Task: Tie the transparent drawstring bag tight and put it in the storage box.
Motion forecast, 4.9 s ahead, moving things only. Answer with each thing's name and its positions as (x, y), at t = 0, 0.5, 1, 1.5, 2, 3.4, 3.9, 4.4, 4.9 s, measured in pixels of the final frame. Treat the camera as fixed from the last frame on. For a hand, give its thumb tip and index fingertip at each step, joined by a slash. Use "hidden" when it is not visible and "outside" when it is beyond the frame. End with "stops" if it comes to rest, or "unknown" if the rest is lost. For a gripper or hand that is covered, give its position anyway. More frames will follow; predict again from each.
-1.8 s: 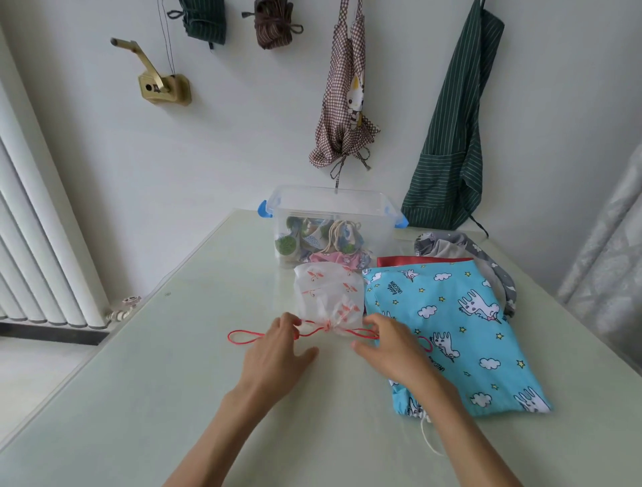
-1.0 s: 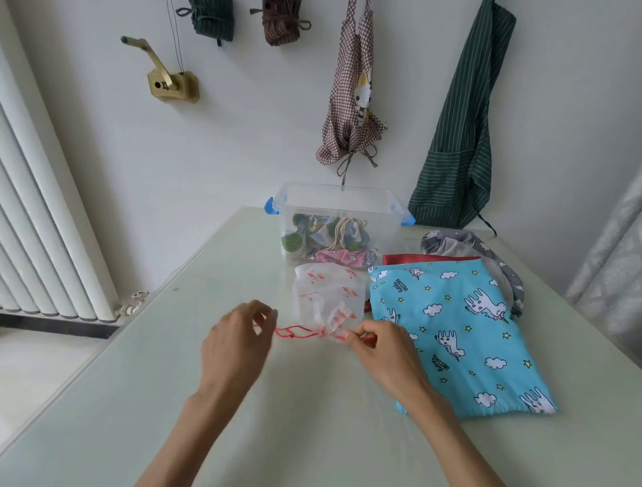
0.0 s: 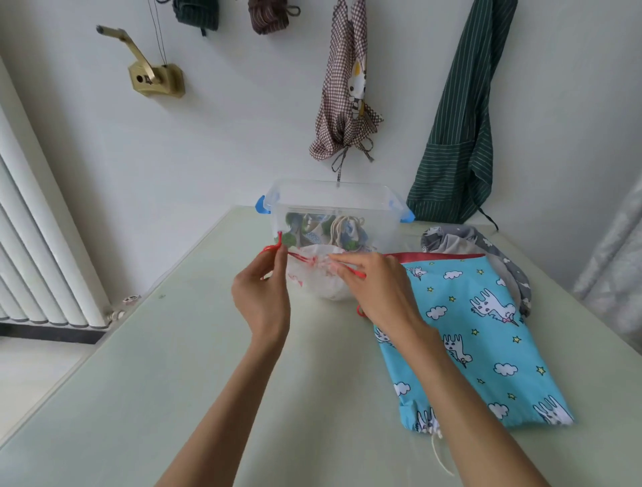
translucent drawstring bag with red cord: (322, 272) (331, 272) (327, 274) (328, 268) (330, 303) (337, 291) (333, 288) (326, 292) (330, 286)
left hand: (282, 247)/(290, 250) (323, 272)/(321, 268) (328, 240)/(328, 239) (325, 227)/(323, 242) (352, 285)/(349, 298) (346, 251)/(356, 273) (344, 252)/(352, 270) (337, 274)/(345, 262) (329, 261)/(335, 248)
right hand: (331, 261)/(328, 251) (331, 291)/(332, 295) (334, 281)/(336, 286) (331, 276)/(331, 278) (351, 281)/(367, 305) (414, 230)/(418, 244) (355, 265)/(353, 265) (356, 259)/(348, 260) (341, 270)/(343, 265)

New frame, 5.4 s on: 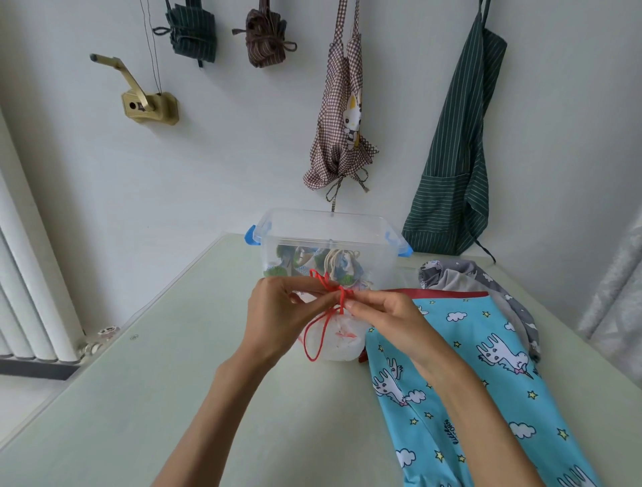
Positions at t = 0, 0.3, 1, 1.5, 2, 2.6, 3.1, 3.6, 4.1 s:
translucent drawstring bag with red cord: (332, 332) (330, 327) (327, 307) (325, 318) (322, 322) (331, 344) (338, 345) (336, 338) (325, 334)
left hand: (342, 291)/(343, 283) (332, 288)/(336, 282) (302, 261)/(312, 264) (296, 257)/(313, 267) (306, 262)/(324, 274) (363, 332)/(368, 342) (349, 301)/(365, 327) (343, 301)/(356, 317) (329, 317)/(334, 311)
right hand: (343, 302)/(334, 292) (383, 274)/(391, 290) (456, 255)/(435, 235) (347, 306)/(344, 305) (321, 313)/(337, 328) (375, 264)/(365, 276) (379, 279)/(382, 282) (373, 303)/(375, 302) (356, 318)/(357, 330)

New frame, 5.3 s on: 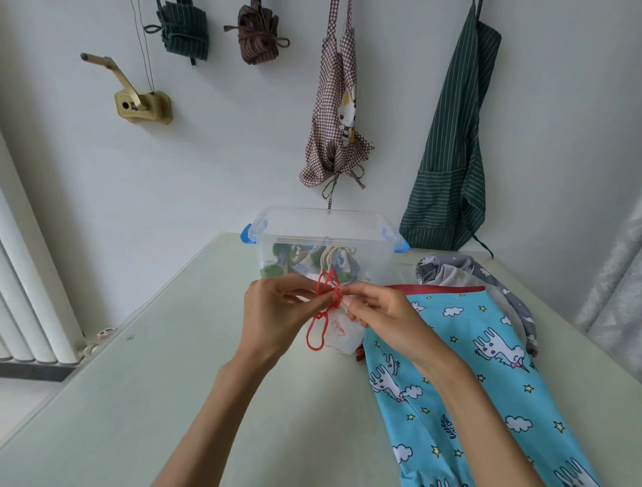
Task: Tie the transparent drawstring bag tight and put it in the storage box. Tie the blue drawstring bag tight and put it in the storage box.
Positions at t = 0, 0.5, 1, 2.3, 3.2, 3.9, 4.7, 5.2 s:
translucent drawstring bag with red cord: (339, 326) (335, 326) (330, 316) (350, 249) (357, 252) stops
blue unicorn-print drawstring bag: (481, 380) (481, 380) (481, 380) (481, 380) (476, 399) (367, 375) (382, 379) (410, 391)
left hand: (337, 297)/(333, 288) (339, 293)/(336, 282) (318, 289)/(315, 287) (336, 232)/(328, 242) (419, 392)/(396, 396) (299, 355)/(293, 358) (313, 395)/(302, 391) (330, 379)/(342, 392)
right hand: (340, 298)/(331, 292) (344, 285)/(339, 288) (367, 282)/(365, 288) (374, 232)/(374, 261) (495, 393)/(528, 342) (382, 367)/(372, 353) (403, 377)/(389, 369) (427, 390)/(440, 411)

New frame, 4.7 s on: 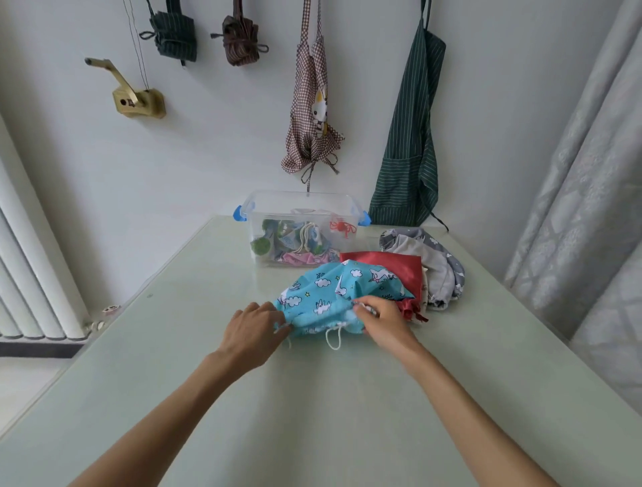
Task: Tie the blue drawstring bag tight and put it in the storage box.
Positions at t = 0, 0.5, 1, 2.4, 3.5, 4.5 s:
blue unicorn-print drawstring bag: (333, 296) (347, 297) (353, 292) (345, 305) (348, 311) (355, 308)
left hand: (292, 322)/(285, 323) (303, 308)/(312, 316) (312, 315)/(323, 312) (270, 309)/(279, 316) (237, 307)/(235, 322) (305, 324)/(286, 330)
right hand: (354, 306)/(345, 302) (366, 308)/(378, 325) (367, 303)/(354, 314) (423, 331)/(418, 329) (459, 336)/(475, 342) (389, 329)/(396, 351)

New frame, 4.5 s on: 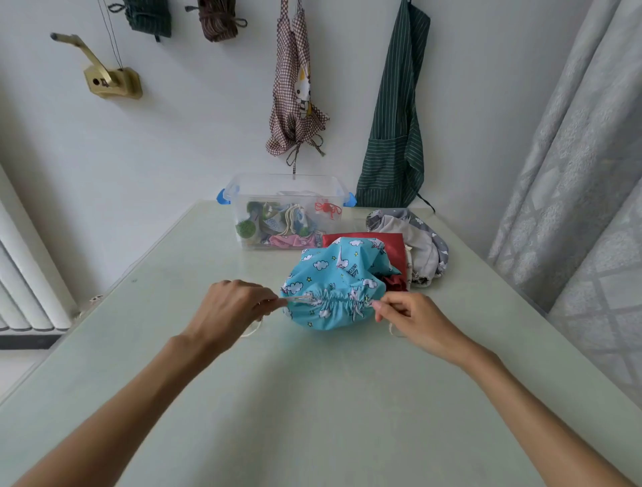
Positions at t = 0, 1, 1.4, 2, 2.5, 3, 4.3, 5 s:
blue unicorn-print drawstring bag: (336, 283) (329, 283) (325, 286) (322, 292) (322, 290) (330, 269) (314, 258) (322, 273)
left hand: (288, 300)/(270, 308) (307, 310)/(309, 325) (301, 313)/(305, 322) (281, 315)/(289, 332) (280, 318)/(285, 331) (269, 253)/(284, 258) (309, 233)/(323, 243) (333, 262)/(347, 279)
right hand: (370, 304)/(377, 324) (337, 325)/(347, 329) (333, 313)/(337, 293) (325, 332)/(319, 307) (324, 332)/(314, 293) (315, 313)/(321, 290) (313, 252)/(335, 273) (338, 219)/(334, 237)

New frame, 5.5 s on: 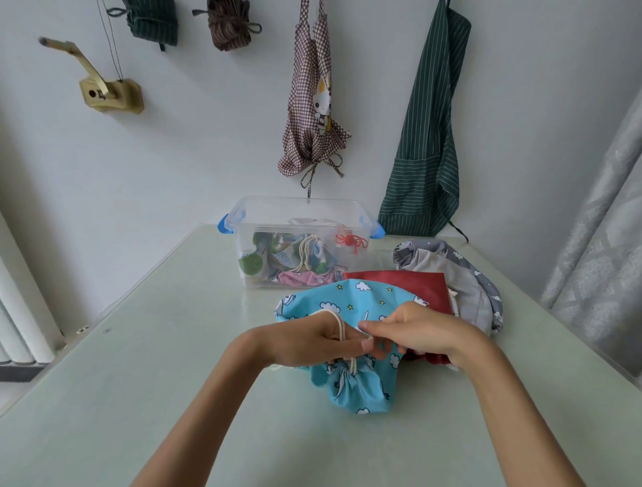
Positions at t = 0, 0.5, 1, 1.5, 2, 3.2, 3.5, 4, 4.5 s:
blue unicorn-print drawstring bag: (355, 341) (354, 333) (349, 337) (347, 346) (345, 339) (346, 340) (342, 335) (340, 335) (345, 331)
left hand: (369, 339)/(383, 352) (330, 280)/(350, 307) (332, 285)/(351, 312) (334, 303)/(352, 323) (329, 310)/(343, 310) (324, 308)/(325, 304) (329, 288)/(326, 281) (333, 286)/(328, 279) (337, 292)/(339, 287)
right hand: (353, 321)/(370, 354) (427, 236)/(439, 263) (344, 322)/(344, 317) (343, 340)/(338, 339) (342, 333)/(347, 337) (335, 324)/(333, 322) (339, 285)/(319, 311) (335, 302)/(320, 292) (361, 291)/(371, 289)

